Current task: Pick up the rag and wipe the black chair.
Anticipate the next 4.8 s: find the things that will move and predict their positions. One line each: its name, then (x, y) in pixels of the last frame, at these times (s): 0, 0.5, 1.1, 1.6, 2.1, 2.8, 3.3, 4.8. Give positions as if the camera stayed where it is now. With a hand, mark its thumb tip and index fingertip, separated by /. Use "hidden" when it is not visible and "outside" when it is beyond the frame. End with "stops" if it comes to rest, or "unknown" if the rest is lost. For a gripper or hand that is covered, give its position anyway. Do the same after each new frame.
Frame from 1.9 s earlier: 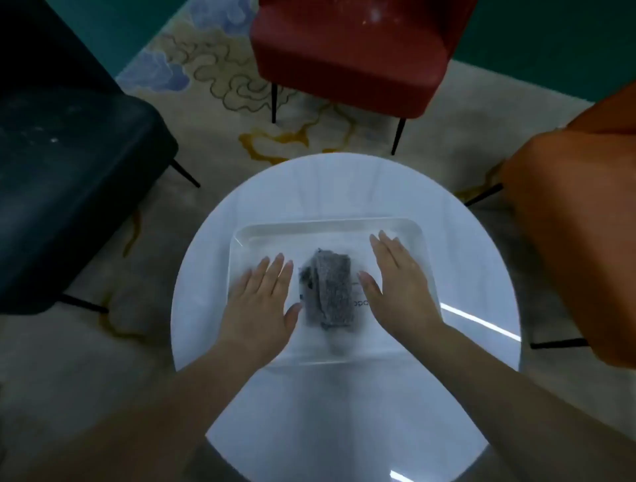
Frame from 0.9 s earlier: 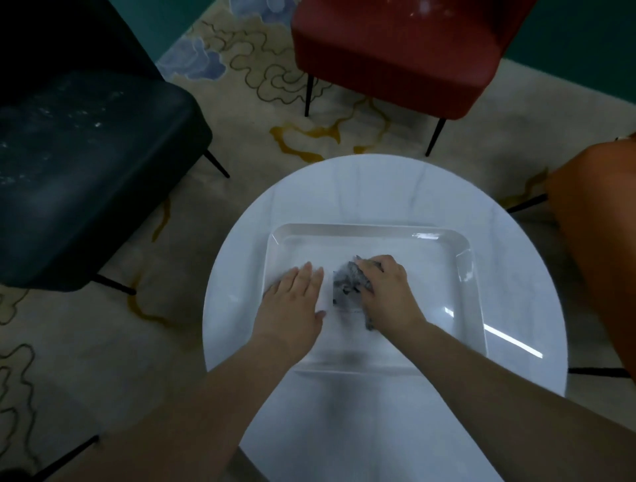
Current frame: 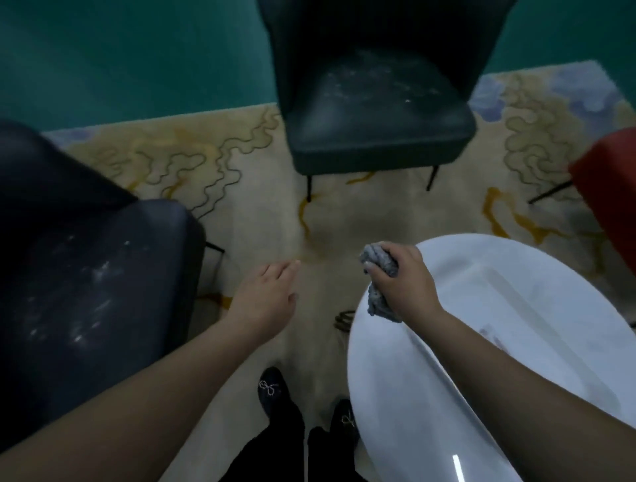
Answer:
gray rag: (379, 276) (188, 247) (89, 239) (59, 305) (80, 373) (77, 341) (96, 347) (70, 304)
left hand: (298, 287)/(297, 254) (117, 303)/(103, 274) (42, 320)/(22, 311) (51, 385)/(28, 387) (97, 406)/(73, 410) (106, 403)/(78, 412) (105, 404)/(76, 411) (95, 356)/(62, 365)
right hand: (368, 264)/(369, 252) (174, 243)/(185, 223) (85, 249)/(84, 229) (69, 318)/(45, 304) (93, 379)/(76, 376) (86, 346)/(75, 344) (107, 350)/(95, 347) (80, 310)/(71, 308)

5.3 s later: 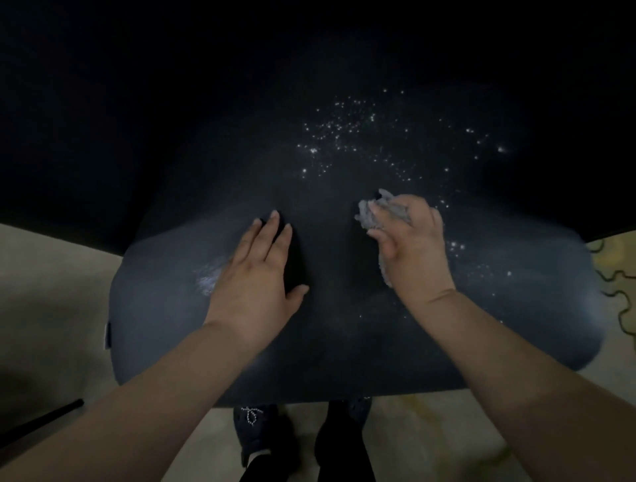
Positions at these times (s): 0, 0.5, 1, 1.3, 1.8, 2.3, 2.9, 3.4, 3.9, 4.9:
gray rag: (381, 216) (416, 232) (412, 237) (502, 260) (448, 256) (444, 202) (505, 141) (448, 127) (397, 133) (362, 132)
left hand: (308, 281)/(285, 216) (343, 287)/(325, 223) (347, 285)/(334, 222) (345, 287)/(332, 224) (348, 285)/(333, 223) (358, 258)/(346, 194) (369, 236)/(359, 193) (369, 220)/(359, 178) (351, 211)/(343, 172) (287, 203)/(270, 166)
right hand: (378, 228)/(377, 205) (406, 246)/(403, 221) (411, 253)/(404, 227) (487, 275)/(498, 251) (433, 276)/(439, 244) (438, 219)/(446, 188) (481, 153)/(487, 142) (451, 154)/(447, 116) (410, 145)/(397, 119) (376, 145)/(355, 117)

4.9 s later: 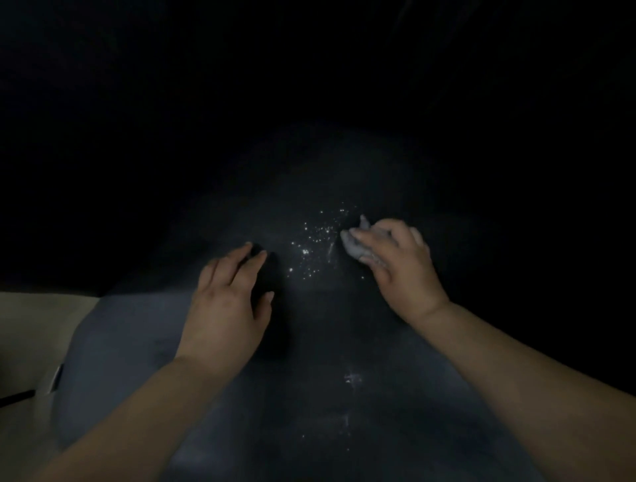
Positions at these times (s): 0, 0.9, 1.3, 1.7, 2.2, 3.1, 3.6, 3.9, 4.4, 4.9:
gray rag: (360, 244) (307, 213) (303, 201) (314, 218) (372, 242) (443, 306) (432, 330) (320, 392) (321, 397) (295, 415)
left hand: (265, 299)/(259, 258) (259, 306)/(254, 261) (251, 310)/(246, 266) (267, 323)/(259, 275) (297, 335)/(293, 284) (323, 366)/(327, 309) (297, 351)/(312, 302) (292, 368)/(304, 307) (276, 379)/(296, 311) (273, 380)/(293, 316)
right hand: (371, 258)/(356, 229) (321, 207)/(318, 210) (308, 206)/(305, 187) (316, 229)/(315, 204) (372, 250)/(371, 225) (442, 318)/(443, 295) (426, 346)/(441, 318) (313, 411)/(313, 376) (319, 412)/(323, 382) (289, 420)/(291, 415)

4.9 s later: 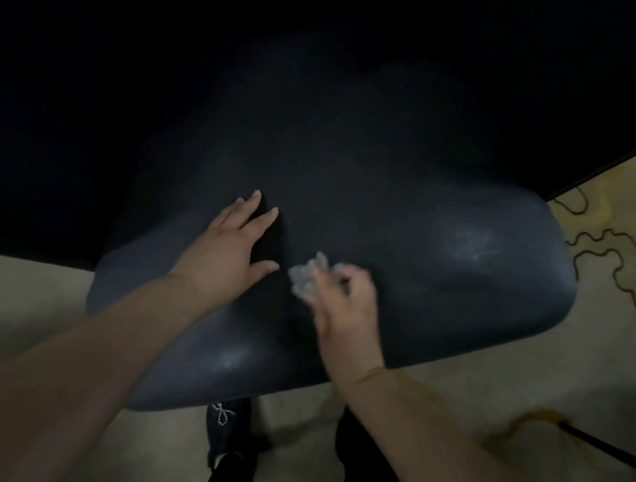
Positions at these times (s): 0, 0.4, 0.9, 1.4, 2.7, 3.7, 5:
gray rag: (310, 279) (249, 297) (319, 193) (303, 166) (374, 207) hidden outside
left hand: (280, 263)/(274, 202) (232, 276)/(242, 221) (230, 260)/(225, 202) (187, 247)/(188, 200) (124, 263)/(123, 177) unknown
right hand: (306, 283)/(307, 283) (236, 312)/(239, 294) (310, 202)/(310, 190) (295, 181)/(292, 157) (370, 217)/(369, 165) unknown

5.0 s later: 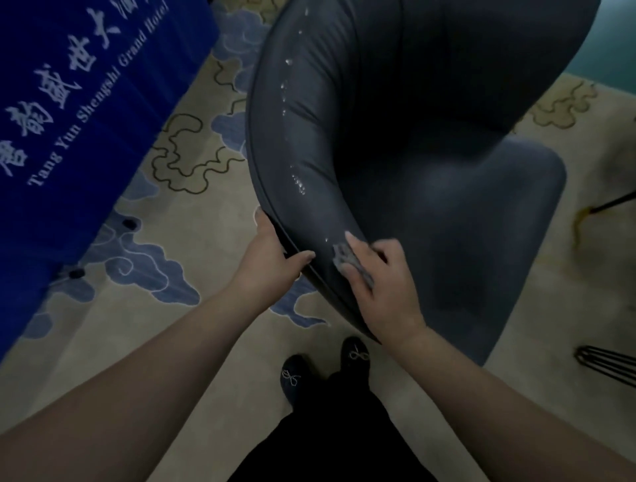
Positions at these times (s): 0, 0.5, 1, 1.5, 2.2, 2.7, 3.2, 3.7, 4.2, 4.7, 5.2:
gray rag: (349, 260) (320, 217) (304, 195) (296, 174) (281, 90) (280, 59) (295, 36) (303, 29) (312, 20) (368, 52) (387, 27)
left hand: (309, 251)/(279, 207) (310, 242)/(252, 178) (290, 217)/(248, 144) (278, 187)/(254, 105) (269, 150)/(252, 75) (274, 123)/(255, 60) (279, 75)/(276, 22) (284, 59)/(292, 1) (294, 40)/outside (326, 18)/outside (354, 4)/outside
right hand: (346, 264)/(351, 230) (317, 226)/(313, 189) (302, 207)/(295, 172) (295, 184)/(291, 145) (279, 97)/(284, 64) (280, 68)/(281, 34) (295, 43)/(304, 12) (301, 33)/(309, 6) (309, 23)/outside (366, 51)/(382, 33) (399, 19)/(414, 6)

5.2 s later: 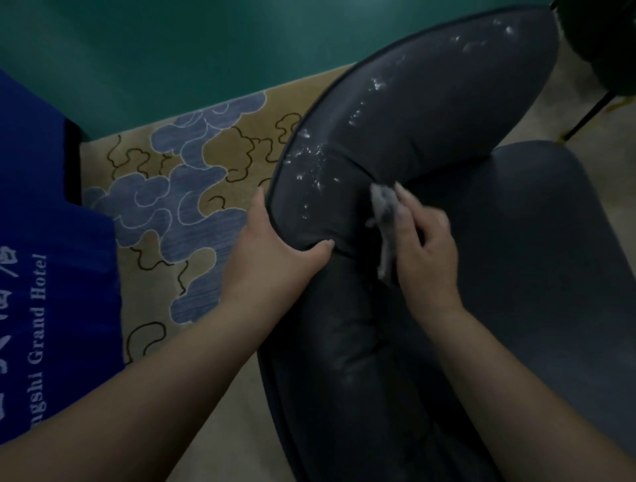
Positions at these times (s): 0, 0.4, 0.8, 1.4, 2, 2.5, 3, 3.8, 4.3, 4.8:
gray rag: (385, 227) (347, 180) (355, 179) (312, 141) (295, 165) (351, 100) (373, 97) (420, 52) (488, 28) (506, 22)
left hand: (333, 241)/(266, 182) (334, 243)/(272, 184) (335, 245)/(271, 187) (333, 240)/(267, 182) (334, 242)/(272, 184) (334, 238)/(272, 181) (346, 186)/(297, 125) (384, 121)/(366, 55) (435, 89)/(417, 43) (458, 77)/(443, 33)
right hand: (396, 211)/(402, 183) (352, 184)/(349, 157) (351, 183)/(341, 165) (311, 153)/(306, 137) (288, 175)/(286, 159) (342, 102)/(342, 90) (368, 97)/(373, 83) (418, 45)/(424, 28) (484, 23)/(492, 8) (499, 22)/(508, 8)

